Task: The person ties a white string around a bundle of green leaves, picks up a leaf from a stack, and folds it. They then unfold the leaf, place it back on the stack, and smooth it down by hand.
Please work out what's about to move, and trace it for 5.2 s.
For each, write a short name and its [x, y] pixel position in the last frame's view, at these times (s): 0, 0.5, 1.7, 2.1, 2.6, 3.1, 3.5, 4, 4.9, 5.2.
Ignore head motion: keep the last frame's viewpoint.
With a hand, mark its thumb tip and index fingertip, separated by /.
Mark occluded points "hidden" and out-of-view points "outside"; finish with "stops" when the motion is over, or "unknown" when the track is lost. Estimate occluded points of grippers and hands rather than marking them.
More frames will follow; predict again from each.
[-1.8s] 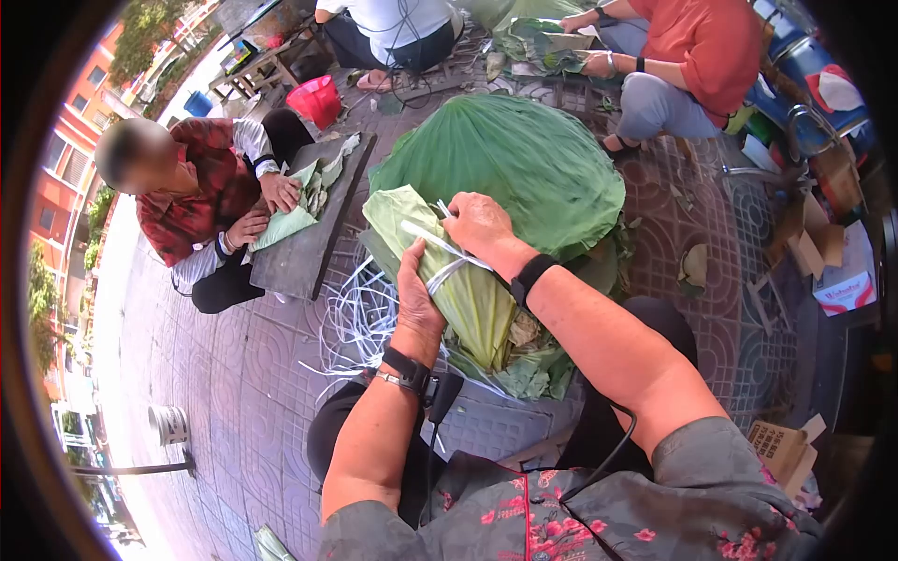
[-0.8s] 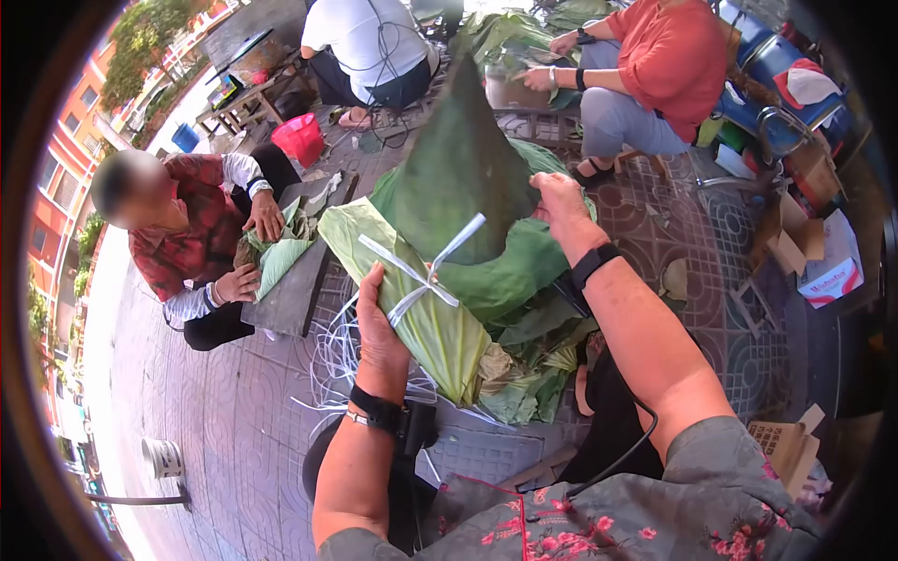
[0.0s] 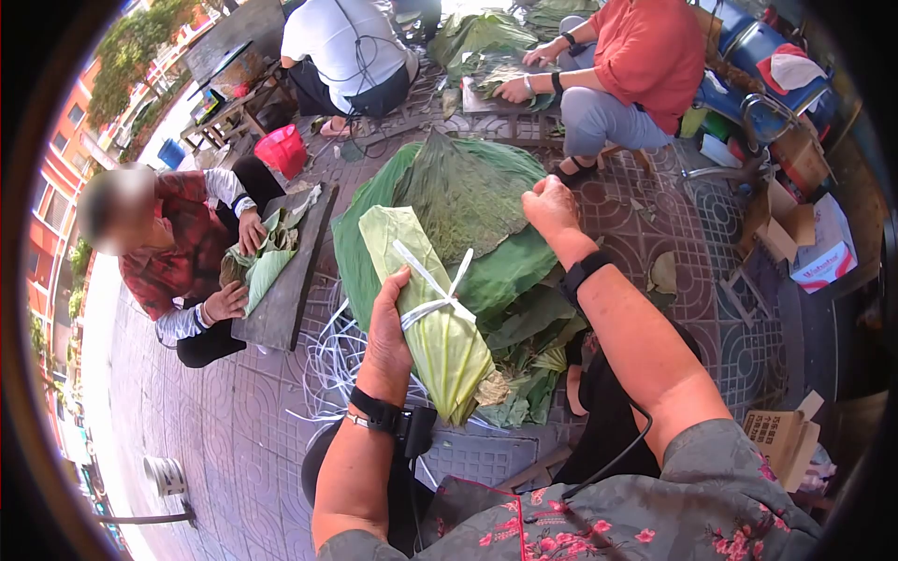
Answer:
bundle of green lotus leaves: [427, 311] [396, 290] [405, 311] [416, 305] [414, 302] [408, 302] [419, 303] [425, 304] stops
white plastic string: [446, 299] [409, 277] [419, 297] [433, 299] [434, 295] [424, 285] [435, 287] [443, 289] stops
dark olive leaf piece: [463, 194] [454, 202] [453, 211] [452, 214] [455, 210] [440, 220] stops
left hand: [402, 270]/[429, 268] [367, 257]/[383, 248] [378, 276]/[389, 269] [396, 276]/[405, 270] [397, 275]/[407, 267] [381, 271]/[395, 261] [393, 269]/[408, 261] [403, 270]/[419, 261] [405, 268]/[422, 261] [408, 267]/[427, 262]
right hand: [530, 197]/[541, 189] [471, 248]/[477, 216] [476, 237]/[496, 208] [469, 241]/[488, 204] [471, 247]/[486, 208] [441, 268]/[445, 260] [435, 276]/[438, 278] [445, 268]/[444, 271] [443, 264]/[448, 257] [441, 283]/[446, 275]

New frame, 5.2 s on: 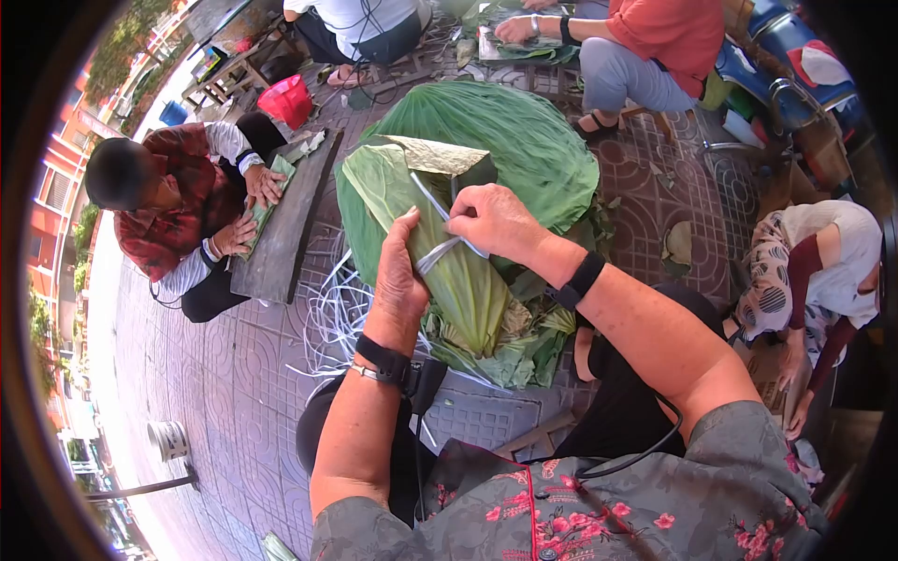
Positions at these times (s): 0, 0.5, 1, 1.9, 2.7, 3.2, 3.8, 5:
bundle of green lotus leaves: [435, 248] [437, 247] [436, 248] [434, 251] [436, 251] [436, 250] [440, 254] [443, 228]
white plastic string: [453, 238] [461, 227] [455, 217] [437, 234] [434, 243] [434, 231] [431, 248] [432, 235]
left hand: [415, 209]/[435, 205] [416, 209]/[436, 205] [417, 210]/[433, 206] [407, 211]/[420, 207] [412, 210]/[430, 206] [408, 217]/[419, 210] [420, 214]/[443, 211] [382, 203]/[394, 194]
right hand: [450, 228]/[456, 219] [462, 176]/[462, 182] [464, 144]/[454, 157] [465, 231]/[462, 225] [471, 234]/[463, 233] [461, 224]/[453, 221] [463, 217]/[446, 220] [453, 221]/[451, 206]

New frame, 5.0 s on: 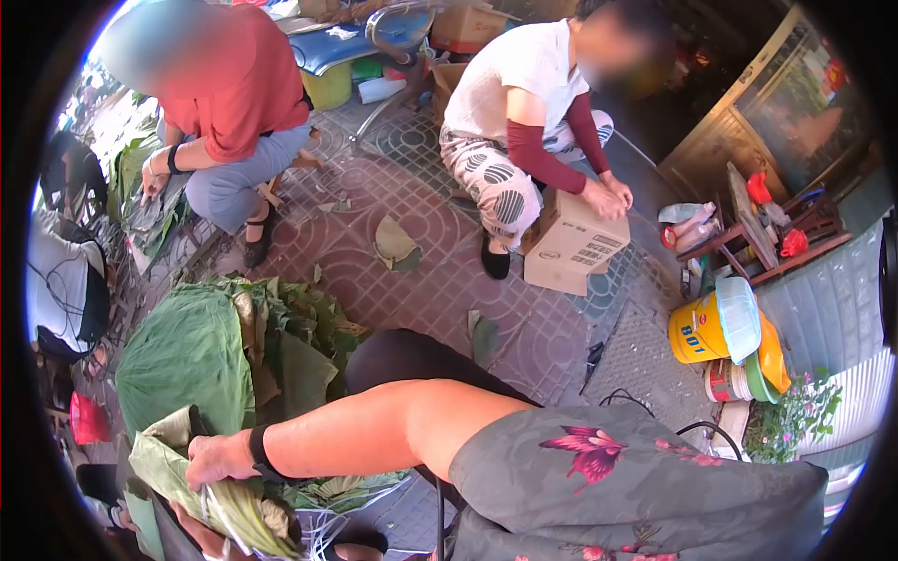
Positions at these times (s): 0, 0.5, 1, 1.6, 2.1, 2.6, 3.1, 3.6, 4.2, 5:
bundle of green lotus leaves: [203, 491] [190, 470] [195, 471] [199, 477] [200, 474] [201, 476] [209, 482] [214, 488] stops
white plastic string: [205, 502] [188, 482] [194, 482] [193, 484] [199, 493] [200, 495] [259, 507] outside outside outside
left hand: [176, 497]/[176, 478] [243, 536]/[187, 511] [269, 502]/[227, 487] [300, 492]/[265, 480] [310, 494]/[278, 482] [313, 493]/[301, 481] [319, 531]/[301, 506] unknown
right hand: [199, 488]/[195, 466] [182, 452]/[191, 460] [187, 453]/[190, 455] [186, 459]/[193, 462] [189, 458]/[191, 457] [190, 459]/[194, 453] [188, 460]/[196, 470] [191, 472]/[195, 473] [197, 482]/[199, 471] [198, 484]/[200, 471]

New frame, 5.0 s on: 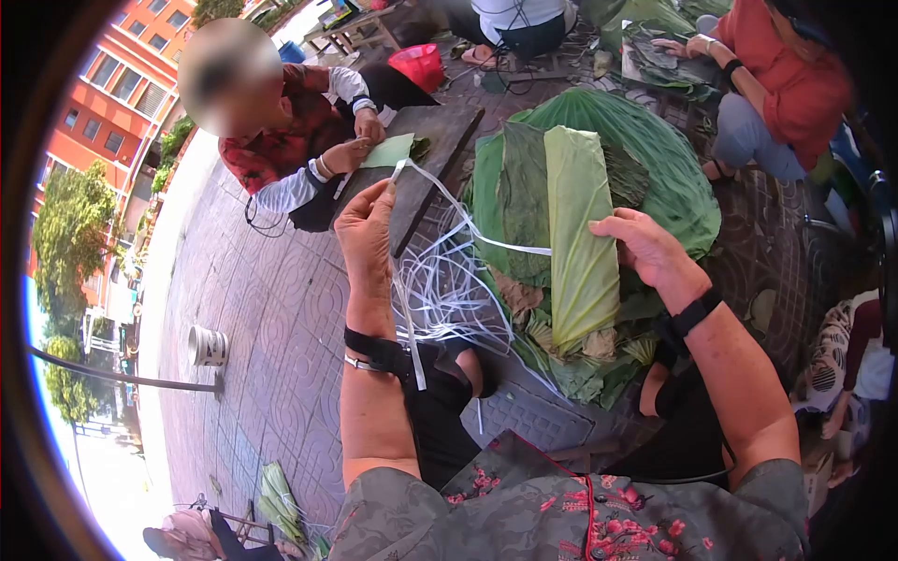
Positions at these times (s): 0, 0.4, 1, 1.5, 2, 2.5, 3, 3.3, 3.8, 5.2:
bundle of green lotus leaves: [582, 238] [582, 238] [581, 240] [579, 243] [609, 212] [624, 207] [618, 210] [622, 212] [664, 203] [583, 214]
white plastic string: [418, 171] [427, 169] [439, 175] [389, 246] [389, 280] [388, 294] [353, 299] [353, 215] [447, 230] hidden
left hand: [389, 188]/[390, 179] [404, 190]/[407, 183] [384, 182]/[409, 167] [271, 222]/[277, 219] [240, 260]/[244, 259] [253, 243]/[249, 245] [246, 252]/[243, 252] [337, 208]/[337, 207] [433, 224]/[428, 223] [583, 219]/[571, 196]
right hand: [594, 224]/[592, 220] [594, 225]/[593, 221] [593, 228]/[591, 224] [592, 228]/[591, 224] [628, 202]/[623, 195] [643, 188]/[635, 186] [636, 190]/[630, 185] [639, 188]/[629, 184] [686, 172]/[674, 171] [595, 205]/[594, 189]

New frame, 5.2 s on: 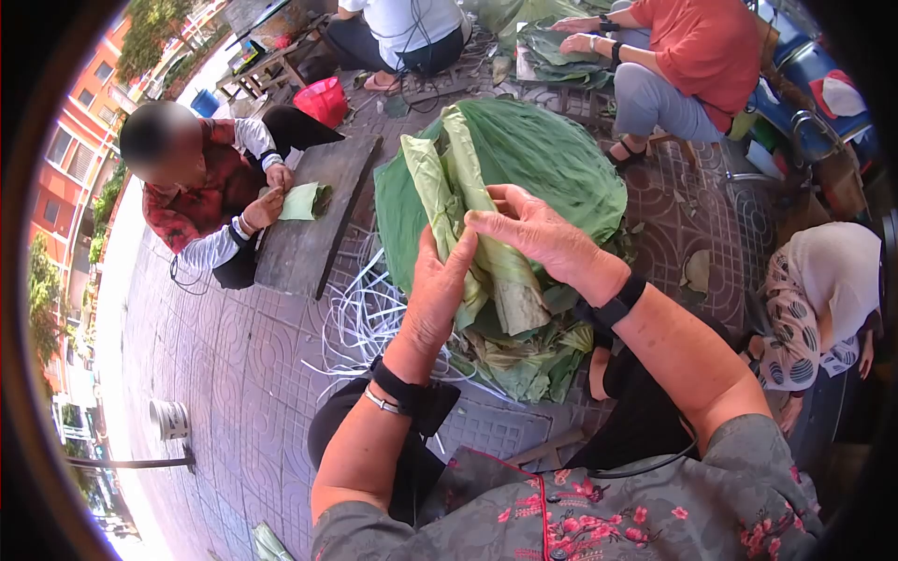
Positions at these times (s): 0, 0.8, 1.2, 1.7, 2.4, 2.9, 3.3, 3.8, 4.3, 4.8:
bundle of green lotus leaves: [470, 224] [480, 219] [479, 217] [488, 218] [503, 210] [475, 218] [483, 221] [533, 175] [528, 175] [532, 197]
left hand: [468, 229]/[459, 209] [456, 231]/[455, 208] [453, 226]/[458, 204] [465, 231]/[465, 204] [460, 232]/[460, 207] [450, 221]/[461, 192] [481, 248]/[467, 193] [474, 228]/[439, 188] [459, 199]/[490, 189] [458, 227]/[491, 206]
right hand: [474, 214]/[480, 197] [498, 211]/[525, 164] [511, 210]/[513, 191] [512, 205]/[511, 199] [563, 153]/[553, 150] [494, 233]/[495, 188] [516, 200]/[506, 195] [602, 116]/[567, 113] [579, 109]/[538, 104] [583, 131]/[546, 131]

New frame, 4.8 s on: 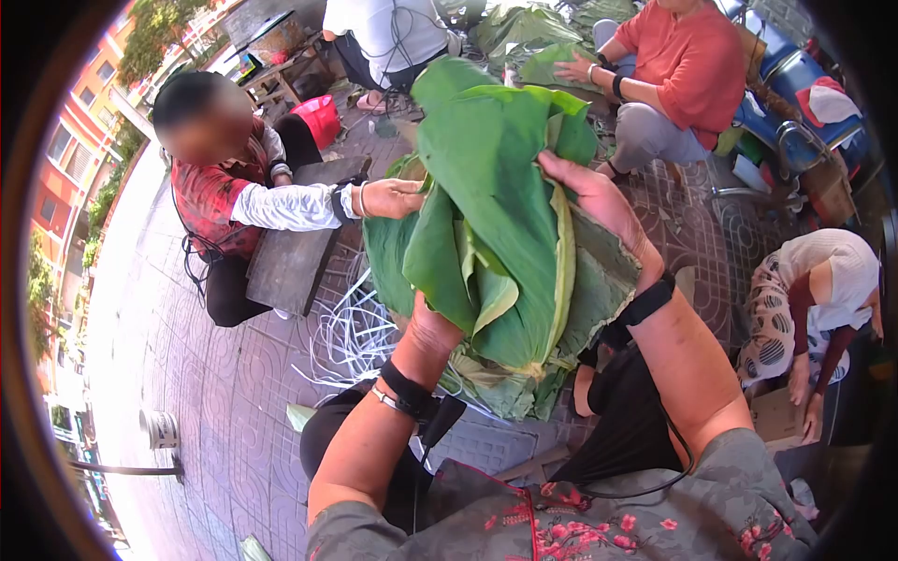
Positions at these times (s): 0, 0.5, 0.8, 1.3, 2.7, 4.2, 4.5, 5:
bundle of green lotus leaves: [505, 217] [531, 237] [532, 242] [566, 209] [577, 222] [474, 198] [470, 202] [480, 204]
left hand: [436, 247]/[469, 226] [470, 257]/[502, 255] [496, 273]/[510, 264] [458, 265]/[479, 253] [551, 280]/[545, 253] [413, 226]/[378, 203] [442, 252]/[408, 235] [512, 290]/[506, 247]
right hand: [552, 153]/[517, 155] [564, 154]/[525, 157] [564, 160]/[524, 166] [658, 134]/[635, 133] [618, 149]/[586, 146] [575, 166]/[589, 163] [540, 215]/[551, 202] [521, 235]/[525, 213]

